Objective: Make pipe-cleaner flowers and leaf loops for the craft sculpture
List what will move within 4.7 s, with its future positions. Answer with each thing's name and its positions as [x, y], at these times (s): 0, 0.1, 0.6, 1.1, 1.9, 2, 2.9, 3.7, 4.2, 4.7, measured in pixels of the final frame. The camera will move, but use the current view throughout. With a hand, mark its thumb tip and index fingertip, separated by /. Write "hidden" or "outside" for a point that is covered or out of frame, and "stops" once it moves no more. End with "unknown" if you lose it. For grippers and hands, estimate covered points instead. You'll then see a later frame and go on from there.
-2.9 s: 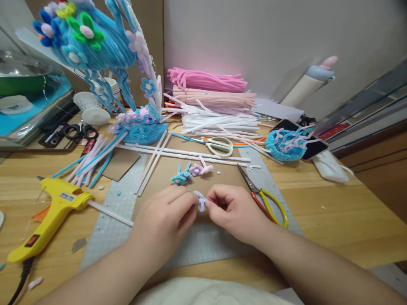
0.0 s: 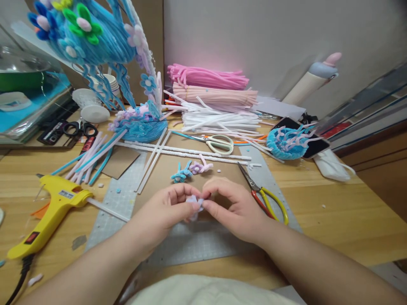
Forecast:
lavender pipe-cleaner flower: [195, 205] [194, 196] [197, 194] [197, 195] [201, 205] [199, 200] [202, 201] [200, 199] [204, 199] [201, 202]
left hand: [205, 201]/[202, 198] [203, 197]/[197, 188] [203, 197]/[202, 205] [205, 196]/[202, 199] [209, 201]/[203, 208] [207, 198]/[202, 205] [210, 203]/[205, 204] [205, 199]/[202, 206] [209, 205]/[201, 210] [207, 201]/[199, 207]
right hand: [205, 202]/[202, 203] [203, 203]/[203, 204] [204, 203]/[201, 204] [206, 203]/[203, 208] [205, 201]/[204, 200] [205, 204]/[203, 203] [204, 204]/[207, 209] [208, 204]/[201, 202] [205, 204]/[209, 209] [210, 207]/[205, 207]

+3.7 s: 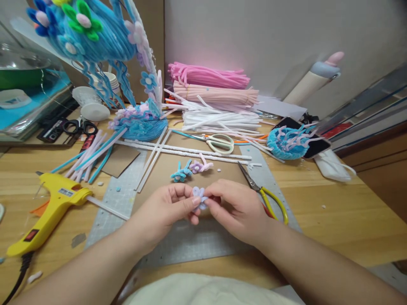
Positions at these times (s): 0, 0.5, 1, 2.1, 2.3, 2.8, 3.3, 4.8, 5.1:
lavender pipe-cleaner flower: [200, 198] [204, 198] [201, 201] [204, 202] [205, 202] [204, 199] [202, 205] [200, 209] [199, 212]
left hand: [205, 198]/[202, 205] [209, 204]/[201, 209] [207, 200]/[198, 206] [206, 208]/[202, 213] [205, 200]/[202, 204] [205, 198]/[200, 202] [206, 207]/[199, 201] [214, 216]/[205, 213] [213, 221]/[205, 218]
right hand: [208, 203]/[201, 201] [205, 203]/[209, 208] [210, 206]/[205, 206] [203, 205]/[209, 208] [206, 198]/[208, 200] [206, 200]/[203, 203] [205, 210]/[202, 203] [203, 204]/[208, 211] [203, 210]/[208, 220]

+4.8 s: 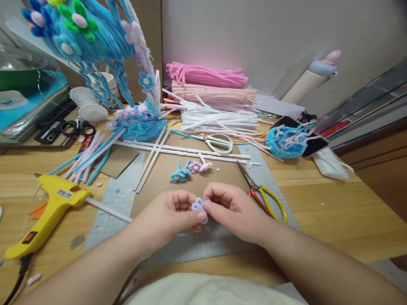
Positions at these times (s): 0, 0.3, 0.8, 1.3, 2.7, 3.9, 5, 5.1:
lavender pipe-cleaner flower: [199, 208] [198, 211] [196, 202] [193, 191] [201, 208] stops
left hand: [213, 216]/[204, 213] [213, 221]/[204, 218] [206, 200]/[199, 204] [200, 193]/[194, 196] [212, 213]/[202, 212] [209, 206]/[202, 209] stops
right hand: [202, 204]/[207, 211] [202, 210]/[207, 220] [201, 198]/[208, 208] [203, 195]/[203, 202] [200, 205]/[206, 208] [206, 209]/[205, 211] [207, 210]/[205, 212] [209, 212]/[204, 216]

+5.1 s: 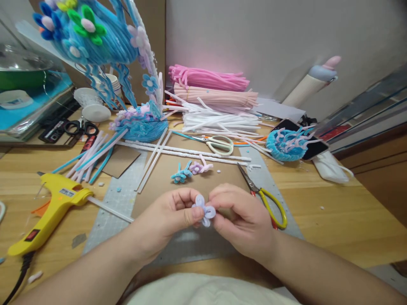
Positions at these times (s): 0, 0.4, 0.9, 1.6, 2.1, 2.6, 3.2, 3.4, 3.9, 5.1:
lavender pipe-cleaner flower: [204, 210] [202, 211] [203, 199] [203, 202] [203, 203] [200, 196] [199, 197] [200, 197] [202, 198] [197, 200]
left hand: [210, 209]/[204, 211] [208, 207]/[204, 212] [208, 201]/[202, 201] [212, 209]/[205, 205] [213, 207]/[204, 203] [207, 201]/[199, 198] [202, 201]/[201, 202] [199, 201]/[201, 202] [197, 202]/[202, 202] [197, 207]/[201, 213]
right hand: [211, 213]/[206, 216] [214, 217]/[204, 223] [213, 201]/[204, 205] [219, 203]/[209, 211] [219, 196]/[210, 206] [207, 203]/[206, 202] [209, 202]/[209, 203] [209, 201]/[209, 201] [209, 201]/[209, 201] [205, 203]/[206, 205]

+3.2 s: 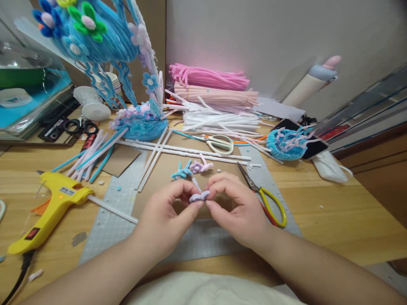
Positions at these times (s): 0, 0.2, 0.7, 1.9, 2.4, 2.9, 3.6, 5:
lavender pipe-cleaner flower: [200, 196] [200, 196] [202, 196] [197, 198] [198, 199] [198, 198] [203, 199] [175, 248]
left hand: [202, 200]/[201, 201] [199, 200]/[201, 200] [197, 201]/[202, 201] [197, 206]/[202, 212] [199, 204]/[198, 217] [202, 203]/[202, 215] [204, 204]/[208, 209] [164, 260]/[175, 256]
right hand: [209, 201]/[209, 201] [209, 199]/[210, 200] [209, 199]/[209, 200] [205, 202]/[206, 204] [208, 201]/[206, 202] [208, 202]/[206, 207] [206, 198]/[209, 198] [208, 188]/[210, 193]

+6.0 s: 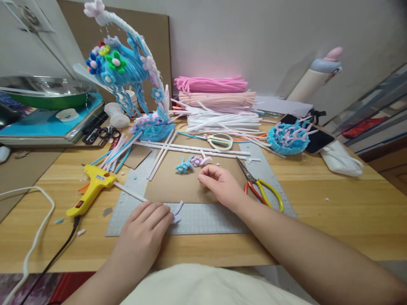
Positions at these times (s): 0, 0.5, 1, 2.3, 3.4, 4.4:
lavender pipe-cleaner flower: [176, 216] [175, 220] [174, 221] [172, 221] [194, 181] [193, 182]
left hand: [166, 221]/[175, 219] [169, 231]/[174, 224] [167, 229]/[165, 237] [160, 237]/[172, 224] [196, 180]/[197, 183] [194, 181]/[197, 187]
right hand: [199, 176]/[203, 181] [199, 176]/[202, 181] [196, 184]/[194, 187] [180, 213]/[174, 202] [199, 172]/[201, 175] [200, 175]/[201, 178]

